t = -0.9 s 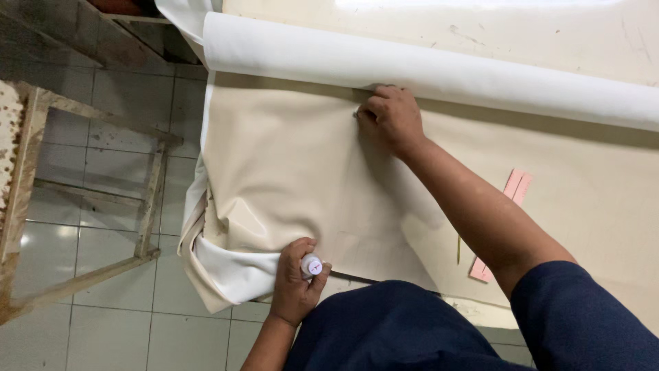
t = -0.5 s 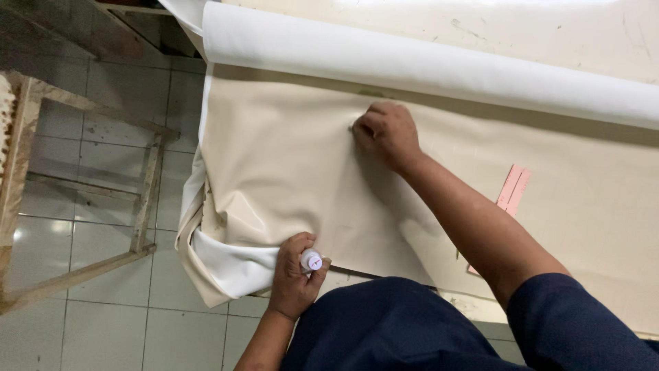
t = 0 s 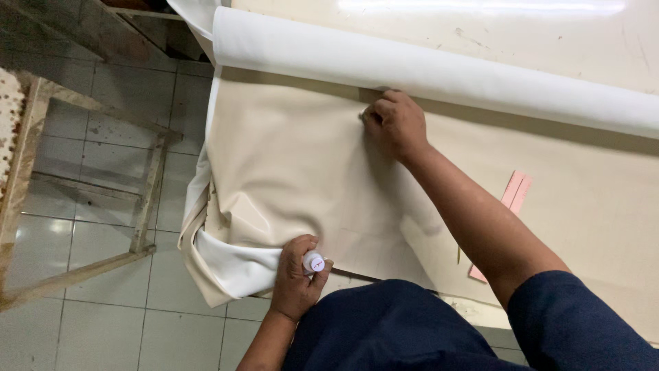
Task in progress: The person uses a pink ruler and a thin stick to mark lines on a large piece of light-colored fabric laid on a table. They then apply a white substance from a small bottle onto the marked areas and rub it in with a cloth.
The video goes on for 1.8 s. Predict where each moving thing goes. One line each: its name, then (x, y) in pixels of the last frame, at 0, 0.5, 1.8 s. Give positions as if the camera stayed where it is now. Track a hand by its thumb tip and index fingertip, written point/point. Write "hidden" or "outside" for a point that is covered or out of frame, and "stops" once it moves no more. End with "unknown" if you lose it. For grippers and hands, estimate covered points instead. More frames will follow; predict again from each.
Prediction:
small white bottle: (314, 263) (313, 263) (308, 242)
small cloth wad: (362, 116) (344, 188) (403, 182)
left hand: (330, 263)/(313, 244) (330, 263)/(312, 244) (324, 248)/(309, 226)
right hand: (367, 122)/(371, 122) (348, 196)/(351, 194) (407, 185)/(408, 183)

